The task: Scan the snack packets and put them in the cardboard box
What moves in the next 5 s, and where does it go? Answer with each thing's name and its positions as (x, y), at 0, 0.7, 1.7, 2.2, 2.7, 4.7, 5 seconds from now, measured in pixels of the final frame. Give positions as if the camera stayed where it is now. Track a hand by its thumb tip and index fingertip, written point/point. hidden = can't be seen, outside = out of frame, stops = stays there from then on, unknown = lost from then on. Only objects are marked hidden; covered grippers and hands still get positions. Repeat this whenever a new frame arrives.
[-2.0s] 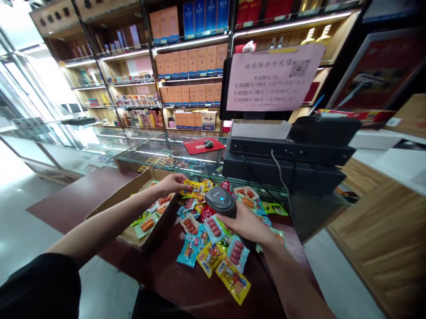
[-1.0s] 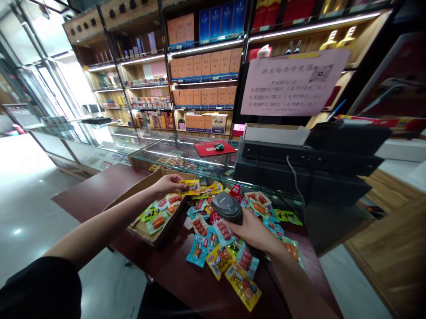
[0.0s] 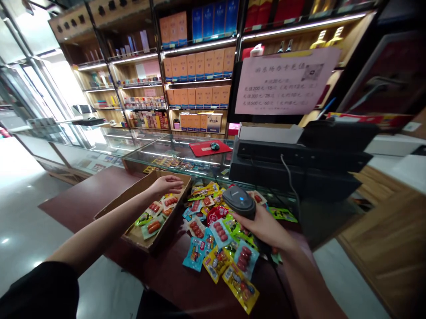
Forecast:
gray handheld barcode scanner: (239, 201) (257, 199) (222, 211) (216, 215) (218, 213) (267, 201) (243, 207)
small yellow snack packet: hidden (214, 196) (191, 193) (189, 198) (172, 187) hidden hidden
left hand: (183, 183)/(180, 182) (215, 210)/(213, 202) (187, 194)/(186, 188) (185, 198)/(185, 192) (168, 186)/(167, 181) (220, 200)/(217, 193) (213, 198)/(208, 191)
right hand: (232, 214)/(231, 205) (250, 214)/(246, 202) (218, 226)/(216, 218) (211, 231)/(208, 214) (213, 227)/(211, 216) (261, 214)/(257, 201) (238, 222)/(234, 208)

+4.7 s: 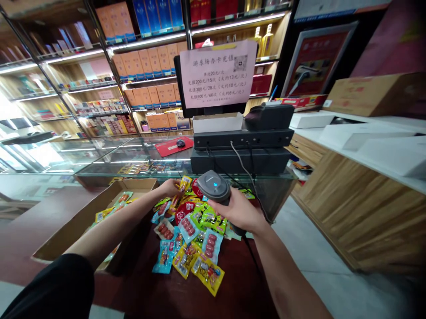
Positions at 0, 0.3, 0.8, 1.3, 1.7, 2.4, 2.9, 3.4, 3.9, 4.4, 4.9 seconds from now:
gray handheld barcode scanner: (214, 187) (194, 198) (185, 207) (185, 207) (181, 209) (198, 196) (214, 185) (208, 189) (209, 182) (213, 179) (185, 196)
long yellow sausage packet: (180, 194) (173, 195) (175, 206) (164, 202) (133, 202) stops
red curved snack packet: (197, 187) (197, 187) (197, 187) (197, 187) (197, 187) (197, 187) (197, 187) (197, 187) (197, 187) (196, 184) (168, 182)
left hand: (185, 196)/(183, 189) (173, 196)/(170, 190) (168, 215)/(165, 208) (154, 205)/(153, 198) (104, 190)/(108, 184) (146, 193)/(149, 188) (181, 190)/(181, 187) (181, 191)/(180, 187) (188, 191)/(184, 191) (195, 185)/(193, 184) (164, 183)/(159, 179)
right hand: (208, 201)/(207, 189) (190, 215)/(188, 201) (180, 225)/(177, 213) (179, 223)/(179, 215) (172, 224)/(180, 224) (189, 209)/(197, 210) (204, 196)/(212, 201) (201, 200)/(203, 197) (203, 192)/(208, 194) (206, 191)/(211, 192) (179, 208)/(182, 201)

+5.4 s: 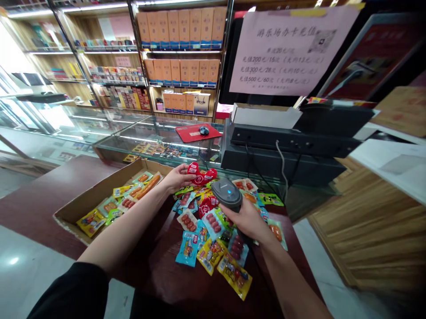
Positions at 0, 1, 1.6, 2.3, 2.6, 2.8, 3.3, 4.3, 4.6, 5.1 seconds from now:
gray handheld barcode scanner: (226, 193) (224, 197) (231, 193) (248, 189) (245, 189) (245, 190) (242, 191) (233, 195) (225, 198) (224, 199)
red curved snack packet: (201, 175) (164, 164) (142, 195) stops
red curved snack packet: (207, 206) (207, 206) (207, 206) (207, 206) (209, 205) (208, 204) (206, 181) (206, 178) (168, 167) (140, 196)
left hand: (198, 177)/(191, 170) (158, 165)/(153, 160) (144, 170)/(140, 169) (216, 194)/(213, 189) (211, 204)/(216, 197) (211, 204)/(215, 200) (204, 178)/(197, 175) (201, 175)/(196, 171) (160, 164)/(157, 162) (133, 176)/(130, 174)
right hand: (220, 204)/(220, 199) (216, 209)/(219, 210) (221, 207)/(228, 210) (240, 201)/(239, 197) (238, 201)/(237, 191) (238, 201)/(236, 192) (235, 203)/(234, 191) (225, 208)/(226, 202) (217, 212)/(221, 209) (216, 212)/(220, 209)

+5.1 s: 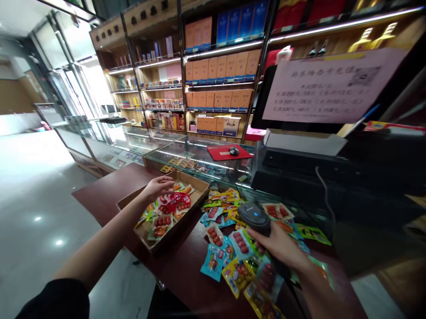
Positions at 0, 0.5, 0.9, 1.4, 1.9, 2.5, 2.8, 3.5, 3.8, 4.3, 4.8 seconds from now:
gray handheld barcode scanner: (254, 217) (284, 213) (284, 213) (280, 214) (281, 215) (255, 218) (256, 217) (252, 218) (248, 221) (268, 216) (289, 214)
lime green snack packet: (259, 231) (259, 231) (259, 231) (258, 231) (252, 220) (232, 195) (232, 195) (204, 184) (152, 201) stops
left hand: (174, 183)/(172, 181) (243, 197)/(237, 194) (249, 220)/(245, 215) (257, 240)/(259, 225) (250, 228)/(252, 221) (233, 195)/(229, 192) (233, 195)/(228, 192) (206, 183)/(202, 180) (167, 180)/(166, 178) (217, 189)/(214, 186) (252, 218)/(247, 213)
right hand: (246, 228)/(250, 228) (275, 222)/(274, 220) (277, 225)/(275, 215) (272, 226)/(271, 211) (273, 225)/(271, 212) (249, 230)/(249, 221) (250, 228)/(249, 220) (246, 232)/(247, 228) (240, 233)/(245, 235) (260, 228)/(258, 221) (280, 226)/(279, 216)

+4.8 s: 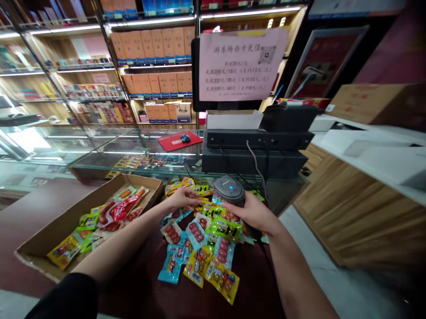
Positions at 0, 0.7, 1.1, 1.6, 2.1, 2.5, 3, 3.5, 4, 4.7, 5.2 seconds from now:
gray handheld barcode scanner: (229, 190) (232, 189) (231, 190) (198, 210) (196, 212) (196, 213) (197, 210) (228, 217) (234, 246) (222, 230) (220, 215)
lime green snack packet: (224, 229) (234, 229) (224, 213) (181, 196) (179, 196) (178, 195) (86, 222) stops
light blue sausage snack packet: (196, 233) (196, 233) (196, 233) (196, 233) (196, 233) (196, 233) (196, 233) (196, 233) (200, 226) (196, 196) (196, 195)
left hand: (203, 202)/(200, 198) (234, 237)/(233, 219) (224, 223)/(226, 208) (177, 194)/(174, 192) (173, 197)/(170, 193) (172, 196)/(167, 193) (98, 188)/(97, 187) (192, 215)/(190, 205) (197, 233)/(198, 223) (192, 194)/(193, 190) (192, 194)/(192, 189)
right hand: (222, 204)/(223, 193) (225, 203)/(224, 195) (225, 204)/(224, 190) (194, 227)/(194, 217) (191, 228)/(192, 219) (191, 228)/(193, 221) (190, 227)/(194, 221) (218, 234)/(221, 221) (222, 260)/(222, 248) (211, 244)/(215, 229) (211, 229)/(215, 215)

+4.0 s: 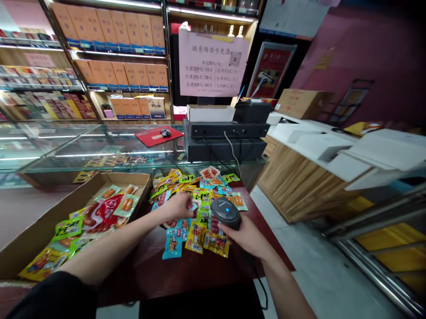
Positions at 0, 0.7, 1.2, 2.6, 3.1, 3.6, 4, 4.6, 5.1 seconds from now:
gray handheld barcode scanner: (226, 213) (216, 203) (212, 192) (172, 174) (199, 177) (197, 183) stops
light blue sausage snack packet: (194, 208) (188, 182) (188, 181) (109, 226) stops
blue cartoon snack packet: hidden hidden hidden hidden (163, 188) (173, 177) stops
left hand: (193, 213)/(192, 205) (186, 180)/(184, 178) (185, 180)/(183, 177) (141, 186)/(137, 184) (164, 191)/(163, 189) (170, 174)/(166, 175) (174, 179)/(172, 175) stops
right hand: (219, 224)/(217, 217) (209, 214)/(209, 204) (207, 204)/(207, 193) (168, 188)/(167, 179) (196, 189)/(196, 186) (193, 194)/(193, 187) stops

